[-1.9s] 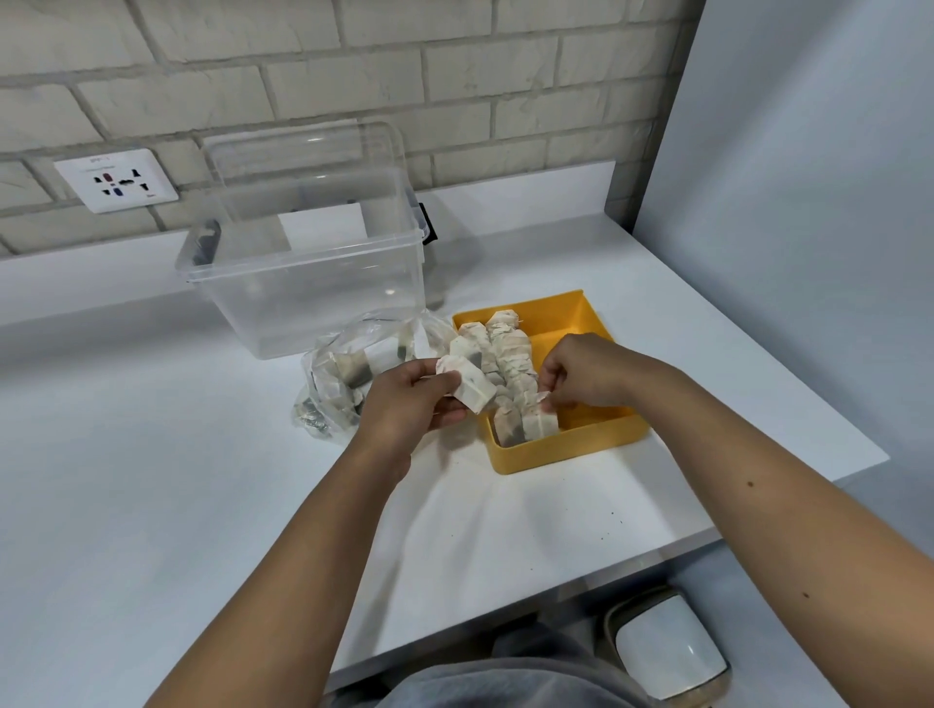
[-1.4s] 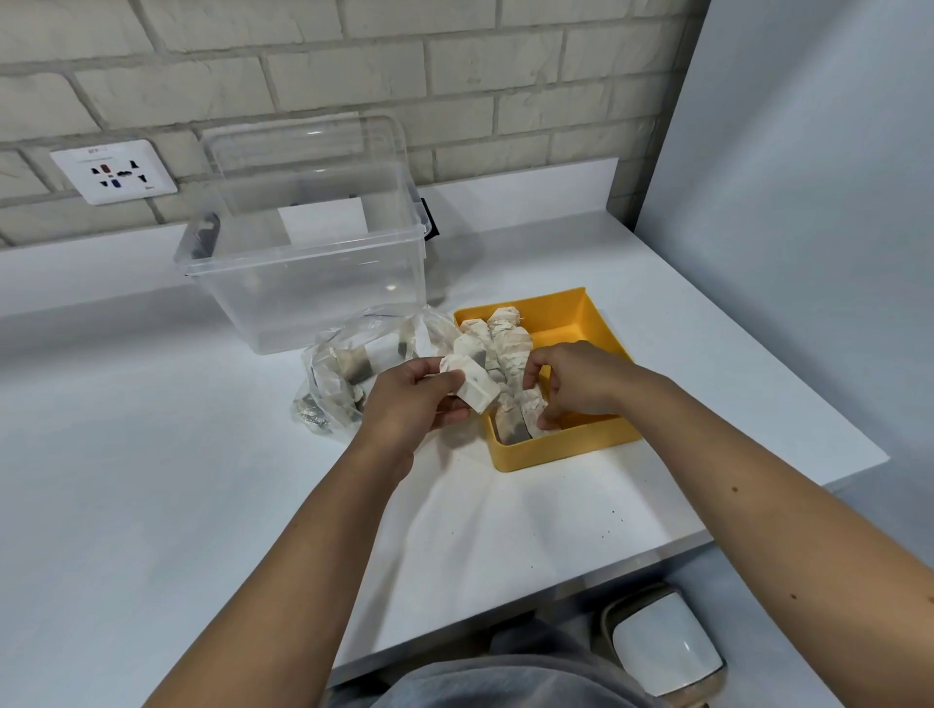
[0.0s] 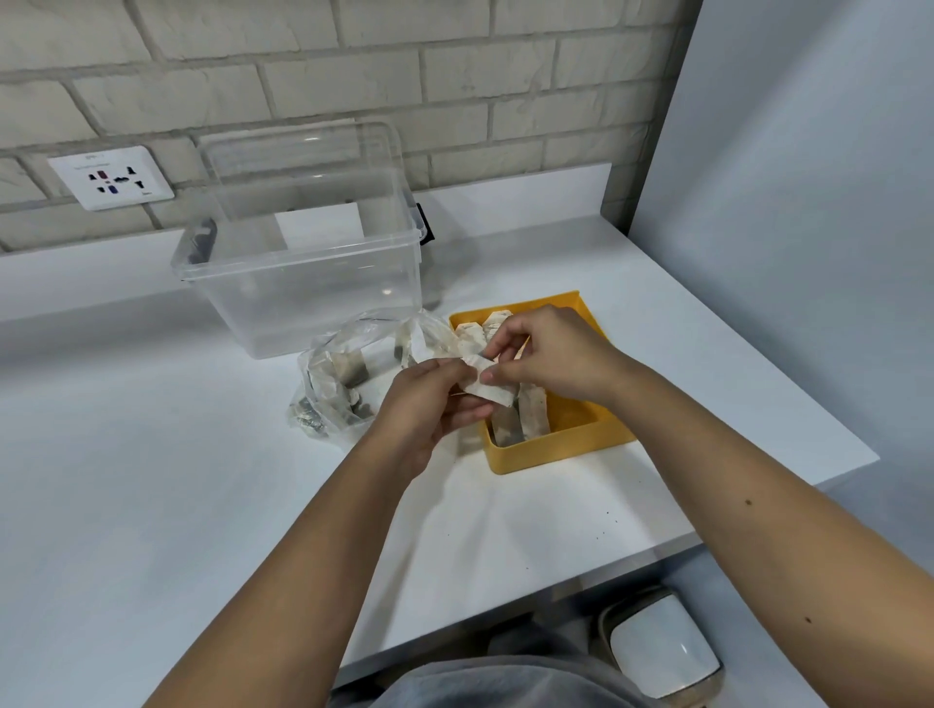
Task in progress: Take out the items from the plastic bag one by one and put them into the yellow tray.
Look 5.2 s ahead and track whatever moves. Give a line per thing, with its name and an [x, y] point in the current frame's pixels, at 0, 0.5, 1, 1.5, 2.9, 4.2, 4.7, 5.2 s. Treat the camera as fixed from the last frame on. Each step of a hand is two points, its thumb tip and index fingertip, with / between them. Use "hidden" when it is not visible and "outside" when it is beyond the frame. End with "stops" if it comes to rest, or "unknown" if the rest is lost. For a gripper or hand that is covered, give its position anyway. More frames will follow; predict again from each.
white tea bag: [492, 384] [530, 407] [539, 415] hidden hidden hidden hidden hidden
white tea bag: hidden [467, 367] [488, 382] [534, 393] [533, 410] [532, 411] [534, 404] [539, 413]
left hand: [472, 372]/[480, 371] [457, 361]/[458, 368] [482, 380]/[476, 382] [522, 380]/[518, 375] [517, 386]/[510, 387] [512, 385]/[500, 383] [511, 388]/[501, 388] [530, 407]/[503, 410]
right hand: [481, 380]/[488, 361] [542, 411]/[547, 399] [545, 405]/[555, 404] [540, 385]/[545, 385] [539, 378]/[545, 380] [535, 424]/[546, 404] [544, 419]/[555, 421] [543, 388]/[552, 386]

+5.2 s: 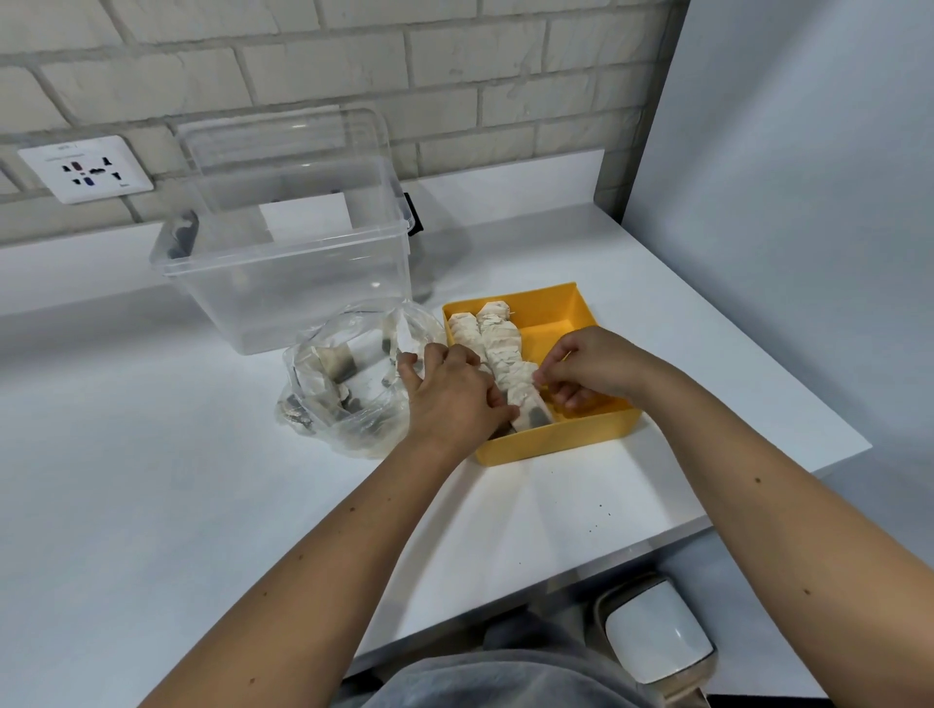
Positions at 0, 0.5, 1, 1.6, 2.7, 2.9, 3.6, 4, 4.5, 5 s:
white tea bag: hidden hidden hidden hidden hidden hidden hidden hidden [360, 355] [351, 379]
white tea bag: hidden hidden hidden hidden hidden hidden [334, 373] [315, 375] [318, 374] [322, 368]
left hand: [522, 401]/[494, 404] [513, 397]/[495, 398] [338, 339]/[339, 338] [343, 398]/[346, 383] [314, 369]/[331, 379] [318, 376]/[329, 385] [310, 364]/[344, 372] [297, 382]/[318, 388] [297, 386]/[324, 377] [319, 378]/[345, 373]
right hand: [535, 381]/[544, 378] [519, 373]/[525, 367] [491, 336]/[495, 323] [395, 373]/[396, 374] [386, 371]/[391, 369] [395, 367]/[392, 374] [337, 353]/[346, 352] [391, 373]/[388, 374] [360, 350]/[370, 352] [339, 366]/[341, 366]

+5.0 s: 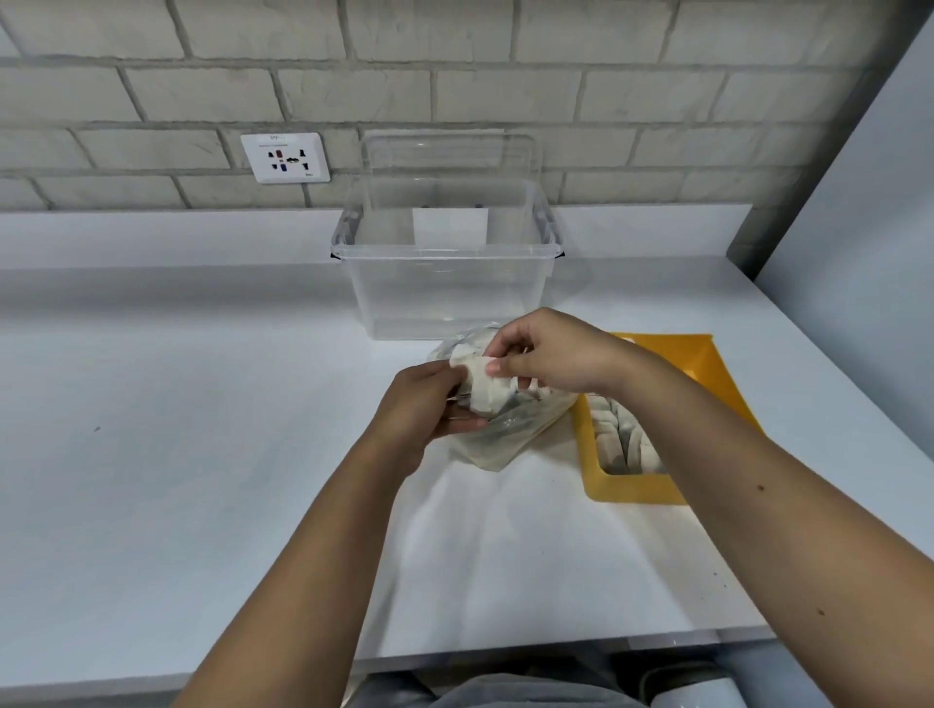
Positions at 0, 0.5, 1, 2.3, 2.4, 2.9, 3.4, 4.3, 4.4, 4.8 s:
white tea bag: hidden hidden hidden hidden [525, 390] [602, 345] [670, 317] [658, 366] stops
white tea bag: hidden hidden hidden [474, 381] [474, 377] [572, 340] [623, 322] [610, 347] stops
white tea bag: [490, 384] [466, 372] [461, 374] hidden hidden hidden hidden hidden hidden hidden
left hand: [460, 376]/[483, 377] [456, 378]/[470, 379] [440, 373]/[465, 375] [470, 387]/[473, 402] [470, 383]/[478, 395] [574, 342]/[583, 360] [635, 323]/[634, 331] [605, 340]/[610, 350] stops
right hand: [486, 370]/[487, 370] [517, 363]/[515, 372] [511, 374]/[511, 369] [524, 394]/[516, 388] [517, 391]/[521, 382] [603, 370]/[602, 331] [670, 319]/[675, 304] [649, 345]/[654, 346] [653, 344]/[652, 343] [677, 335]/[667, 341]

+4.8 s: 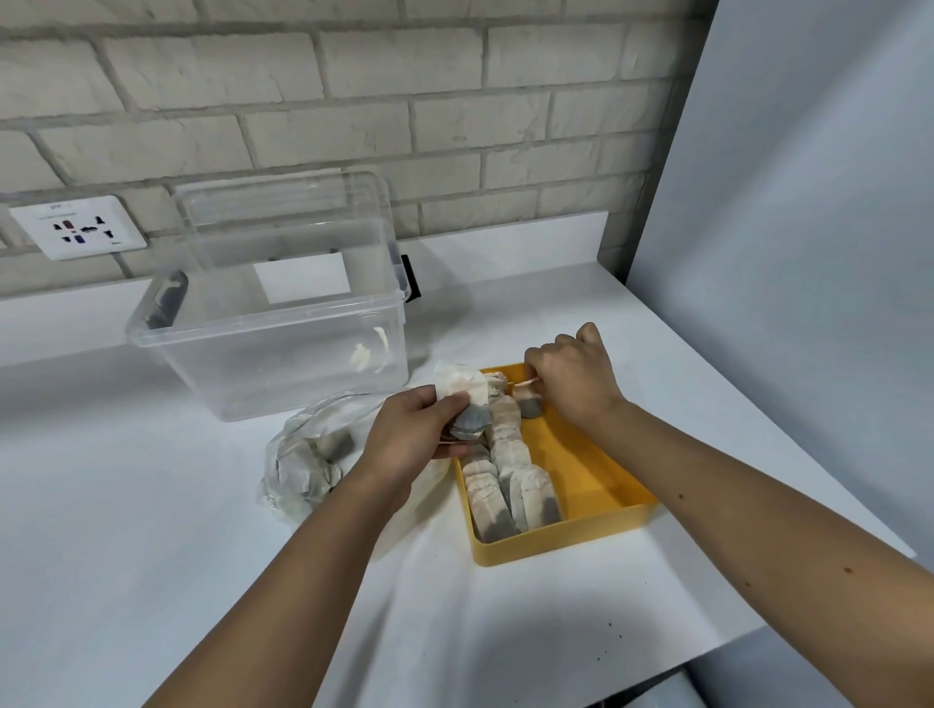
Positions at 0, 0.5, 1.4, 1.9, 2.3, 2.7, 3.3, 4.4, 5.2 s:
white tea bag: [467, 403] [475, 407] [539, 417] [529, 401] [524, 392] [524, 392] hidden hidden hidden
white tea bag: hidden hidden [474, 398] [504, 453] [504, 453] [501, 451] [543, 425] [535, 422] hidden
white tea bag: hidden hidden [446, 370] [458, 402] [452, 403] [446, 404] [452, 404] [493, 402] [535, 412]
left hand: [464, 395]/[473, 405] [469, 400]/[480, 409] [456, 382]/[469, 388] [460, 395]/[472, 406] [449, 396]/[461, 403] [444, 398]/[456, 405] [450, 394]/[463, 401] [507, 421]/[501, 407] [465, 408]/[468, 406]
right hand: [545, 361]/[539, 368] [519, 366]/[528, 355] [543, 401]/[545, 399] [538, 378]/[540, 376] [509, 409]/[531, 419] [502, 440]/[512, 432] [536, 410]/[540, 403] [498, 380]/[504, 375] [551, 409]/[552, 409]

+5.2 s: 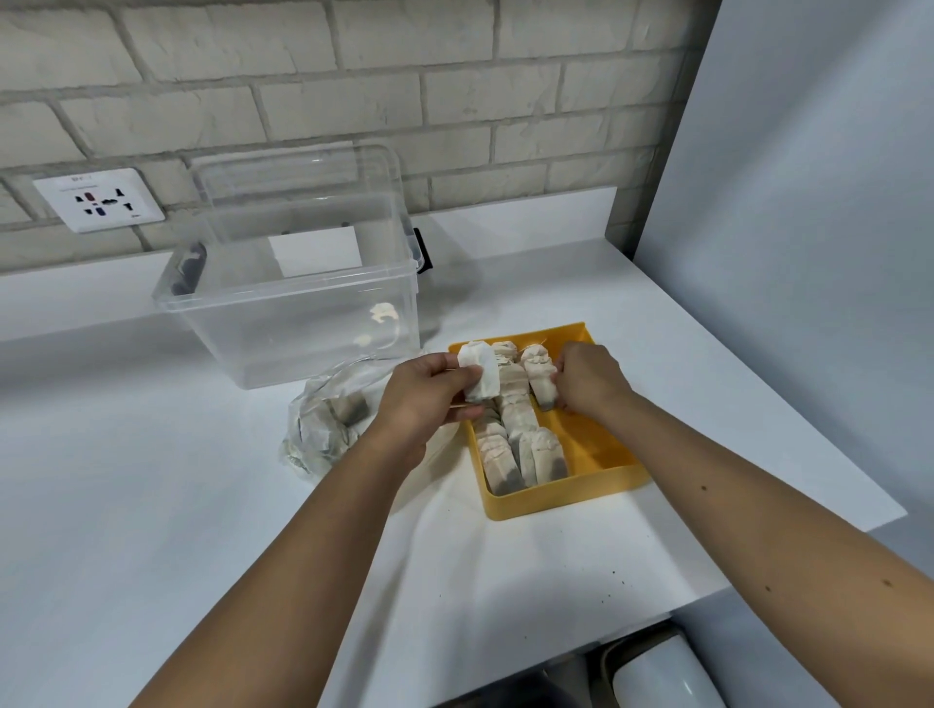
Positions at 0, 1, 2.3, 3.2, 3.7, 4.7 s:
white tea bag: [479, 372] [527, 359] [540, 386] stops
white tea bag: hidden hidden hidden hidden [367, 385] [348, 414]
white tea bag: hidden hidden hidden [360, 419] [343, 413] [324, 408]
left hand: [478, 372]/[481, 370] [503, 364]/[504, 365] [318, 395]/[324, 389] [346, 415]/[338, 397] [329, 406]/[344, 415] [329, 416]/[339, 415]
right hand: [559, 377]/[560, 378] [541, 353]/[544, 349] [417, 388]/[413, 389] [365, 412]/[374, 413] [370, 383]/[369, 366] [418, 413]/[408, 402]

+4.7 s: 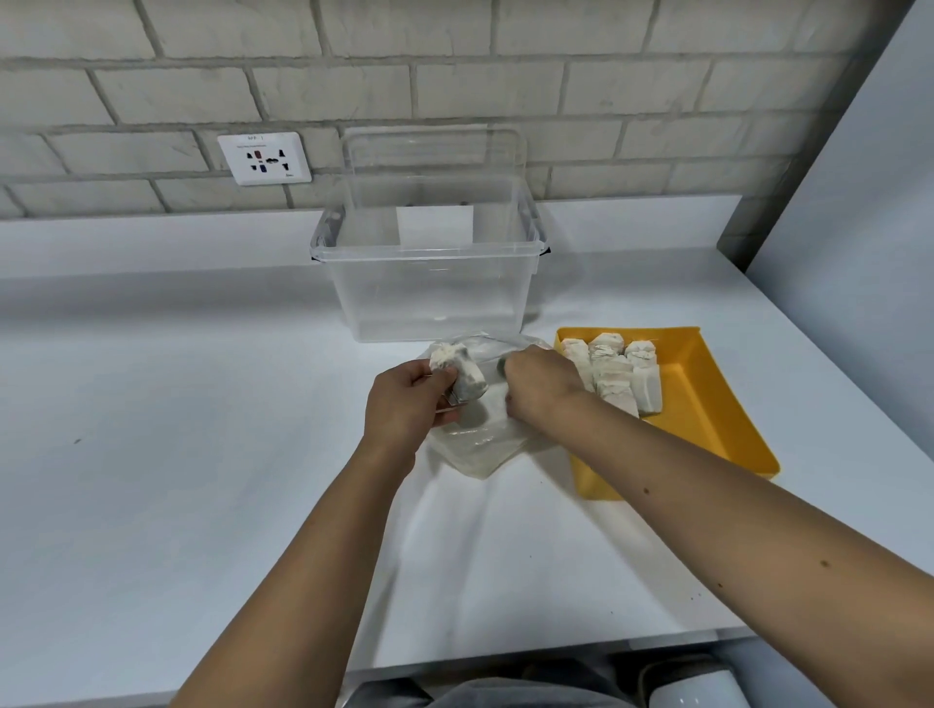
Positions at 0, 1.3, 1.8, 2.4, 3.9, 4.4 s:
white tea bag: hidden [509, 371] [547, 342] [685, 353] [667, 404] hidden
white tea bag: [466, 375] [477, 355] [502, 341] [579, 351] [629, 363] [652, 403]
white tea bag: [445, 366] [448, 357] [482, 338] [554, 345] [585, 372] [576, 374]
left hand: [449, 374]/[457, 375] [477, 363]/[476, 362] [495, 349]/[501, 352] [559, 353]/[570, 351] [593, 378]/[597, 368] [568, 360]/[580, 369]
right hand: [520, 388]/[510, 376] [515, 367]/[513, 361] [562, 358]/[553, 346] [693, 351]/[693, 352] [640, 365]/[649, 361] [664, 401]/[669, 407]

